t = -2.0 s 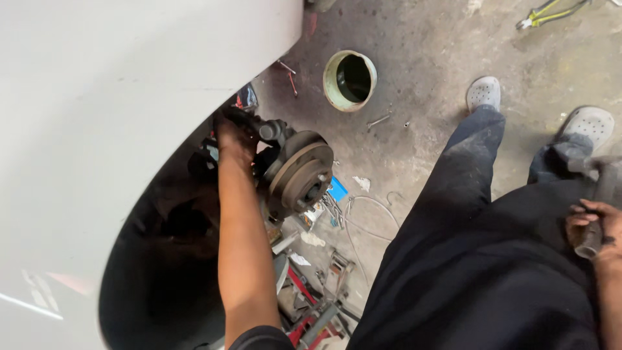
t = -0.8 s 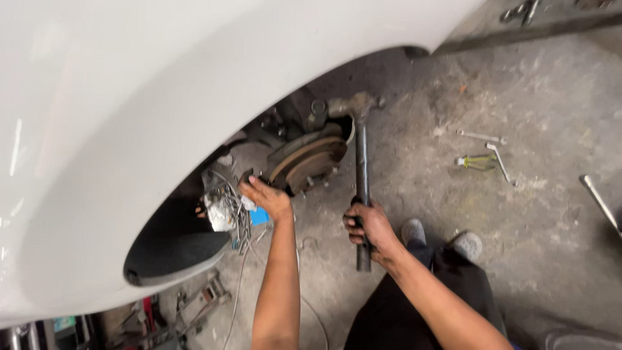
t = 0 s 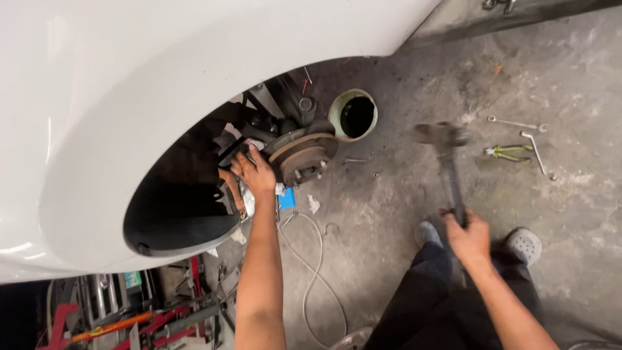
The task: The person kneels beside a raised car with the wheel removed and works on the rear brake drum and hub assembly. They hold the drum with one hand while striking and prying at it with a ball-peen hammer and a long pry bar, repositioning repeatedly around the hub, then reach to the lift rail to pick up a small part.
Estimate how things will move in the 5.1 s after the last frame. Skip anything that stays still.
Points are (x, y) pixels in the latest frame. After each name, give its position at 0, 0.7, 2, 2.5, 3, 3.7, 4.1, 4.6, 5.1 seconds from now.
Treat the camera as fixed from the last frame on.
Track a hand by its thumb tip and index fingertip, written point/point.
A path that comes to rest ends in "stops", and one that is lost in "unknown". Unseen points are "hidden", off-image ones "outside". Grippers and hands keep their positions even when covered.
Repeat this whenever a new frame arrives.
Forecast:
ball-peen hammer with metal pipe handle: (451, 183) (420, 175) (346, 168) (479, 196) (376, 169) (559, 241) (452, 277) (459, 257) (466, 236)
left hand: (252, 148)/(239, 151) (247, 152)/(250, 152) (241, 153)/(250, 160) (240, 153)/(246, 155) (243, 153)/(241, 157) (237, 153)/(240, 163) (235, 159)/(234, 161) (242, 169)/(238, 159) (247, 161)/(237, 158)
right hand: (444, 215)/(448, 217) (424, 178)/(407, 195) (350, 171)/(341, 192) (502, 206)/(476, 194) (373, 169)/(358, 187) (597, 250)/(546, 238) (449, 260)/(447, 270) (457, 236)/(451, 244) (455, 235)/(448, 244)

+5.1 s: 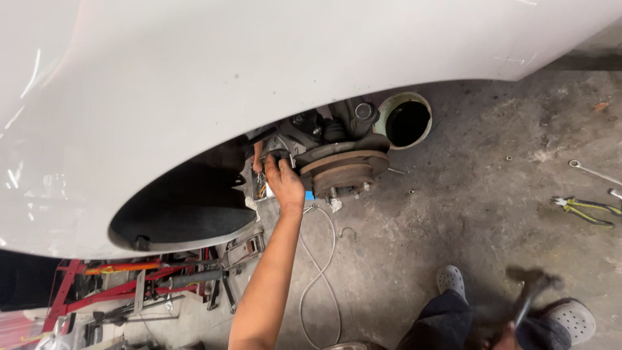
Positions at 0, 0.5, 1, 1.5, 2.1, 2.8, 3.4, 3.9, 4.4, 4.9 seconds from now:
ball-peen hammer with metal pipe handle: (521, 309) (458, 232) (431, 205) (395, 198) (406, 200) (419, 213) (563, 309) (415, 224) (473, 328) (494, 314)
small dark metal block: (278, 157) (276, 154) (271, 154) (262, 152) (261, 154) (260, 154) (253, 157) (258, 155) hidden hidden
left hand: (280, 159)/(271, 152) (276, 158)/(275, 146) (271, 155)/(264, 146) (271, 158)/(267, 154) (260, 159)/(259, 149) (261, 145)/(252, 133) (251, 160)/(259, 153) (257, 160)/(257, 146) (363, 147)/(353, 113) (385, 111)/(394, 72)
right hand: (507, 303)/(494, 311) (467, 251)/(440, 258) (444, 227)/(418, 230) (420, 207)/(404, 212) (425, 218)/(402, 235) (423, 218)/(399, 230) (573, 309)/(526, 289) (418, 228)/(395, 246) (476, 315)/(462, 324) (500, 306)/(476, 317)

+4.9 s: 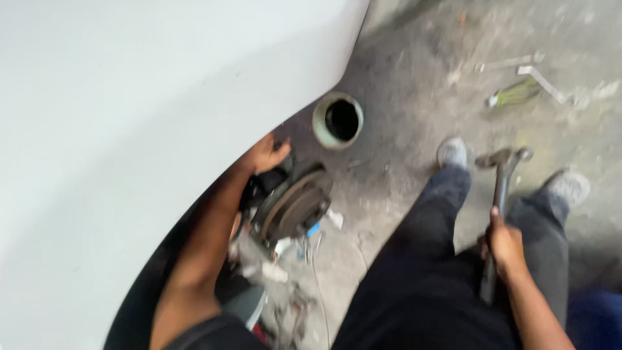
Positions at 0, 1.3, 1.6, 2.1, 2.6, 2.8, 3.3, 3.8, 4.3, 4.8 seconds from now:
ball-peen hammer with metal pipe handle: (497, 219) (454, 129) (371, 95) (345, 76) (338, 80) (341, 79) (348, 88) (348, 63) (336, 85) (356, 109)
small dark metal block: hidden (334, 263) (343, 254) (387, 264) (375, 219) (379, 207) (391, 199) (426, 196) (388, 210) (371, 229)
left hand: (291, 134)/(278, 104) (347, 259)/(338, 258) (359, 254)/(350, 252) (393, 256)/(385, 255) (389, 217)/(384, 215) (372, 201)/(363, 204) (396, 194)/(389, 195) (426, 186)/(422, 186) (393, 198)/(388, 197) (370, 225)/(366, 221)
right hand: (495, 209)/(487, 231) (491, 163)/(510, 152) (402, 109)/(409, 98) (331, 84)/(326, 65) (344, 88)/(346, 70) (344, 83)/(344, 66) (353, 91)/(353, 75) (348, 80)/(345, 52) (332, 90)/(323, 68) (359, 118)/(364, 102)

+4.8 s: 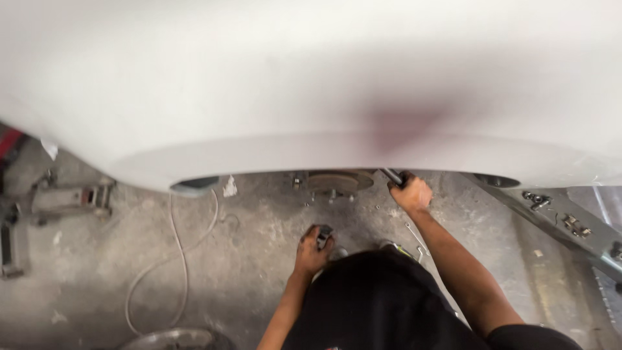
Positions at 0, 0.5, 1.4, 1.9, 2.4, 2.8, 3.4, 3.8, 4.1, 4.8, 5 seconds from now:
ball-peen hammer with metal pipe handle: (394, 177) (393, 190) (413, 316) (407, 312) (394, 256) (344, 208) (419, 258) (335, 207) (336, 200) (344, 203) (354, 234)
small dark metal block: (323, 235) (269, 186) hidden hidden (267, 125) (267, 121) (260, 121) (262, 120) (257, 117) hidden hidden
left hand: (328, 233)/(325, 228) (280, 185)/(271, 182) (272, 176)/(271, 174) (281, 163)/(277, 155) (274, 128)/(274, 128) (275, 124)/(270, 113) (270, 120)/(262, 114) (266, 119)/(263, 124) (263, 116)/(258, 111) (246, 112)/(230, 101) (255, 112)/(253, 97)
right hand: (390, 183)/(399, 180) (381, 191)/(383, 199) (405, 319)/(400, 334) (392, 325)/(388, 330) (354, 272)/(354, 280) (314, 233)/(315, 239) (380, 258)/(376, 265) (314, 224)/(314, 231) (315, 222)/(314, 229) (331, 228)/(328, 236) (330, 239)/(330, 246)

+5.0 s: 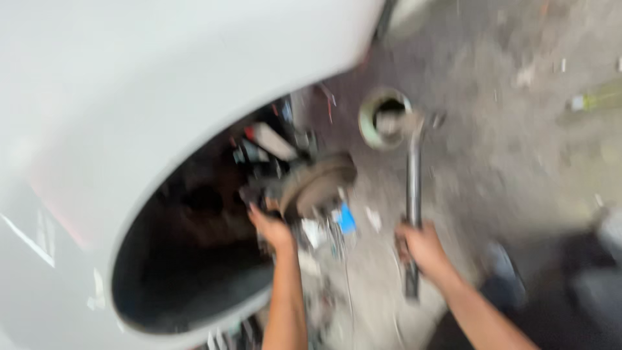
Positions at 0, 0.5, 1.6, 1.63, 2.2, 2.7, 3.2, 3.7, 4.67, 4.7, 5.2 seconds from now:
ball-peen hammer with metal pipe handle: (414, 194) (466, 157) (360, 188) (364, 188) outside outside (573, 277) (520, 198) (368, 187) (365, 183) (370, 190)
left hand: (255, 207)/(252, 197) (250, 210)/(246, 208) (245, 212)/(249, 201) (244, 212)/(249, 201) (250, 209)/(254, 200) (258, 205)/(268, 202) (263, 204)/(266, 198) (273, 198)/(279, 199) (266, 204)/(258, 203) (265, 204)/(252, 208) (231, 220)/(220, 220)
right hand: (395, 223)/(401, 230) (436, 213)/(442, 214) (361, 226)/(367, 234) (365, 227)/(371, 235) outside outside (557, 307)/(561, 314) (520, 228)/(527, 237) (361, 212)/(366, 216) stops

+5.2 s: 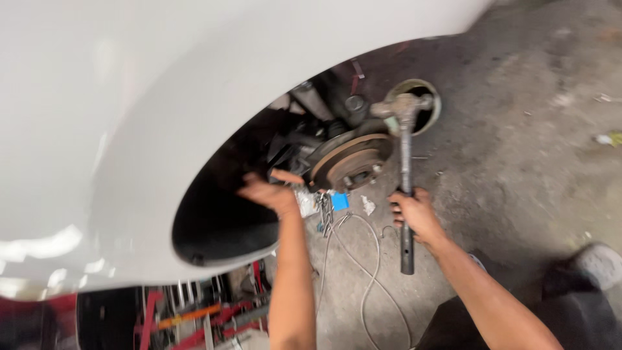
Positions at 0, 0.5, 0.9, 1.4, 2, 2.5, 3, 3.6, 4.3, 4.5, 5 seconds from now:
ball-peen hammer with metal pipe handle: (406, 177) (406, 178) outside (450, 165) outside (439, 165) outside (433, 177) (577, 297) outside outside
left hand: (253, 171)/(240, 169) (179, 128)/(169, 123) (174, 118)/(163, 113) (182, 118)/(170, 113) (176, 124)/(169, 118) (184, 136)/(174, 130) (177, 124)/(166, 120) (174, 117)/(162, 112) (332, 98)/(309, 104) (363, 90)/(344, 95) (371, 85)/(359, 88)
right hand: (392, 196)/(397, 201) (397, 197)/(402, 201) (601, 197)/(584, 215) (420, 194)/(424, 198) outside/(612, 216) (414, 190)/(420, 196) (616, 218)/(620, 220) (409, 205)/(415, 211) (555, 288)/(562, 302) outside outside

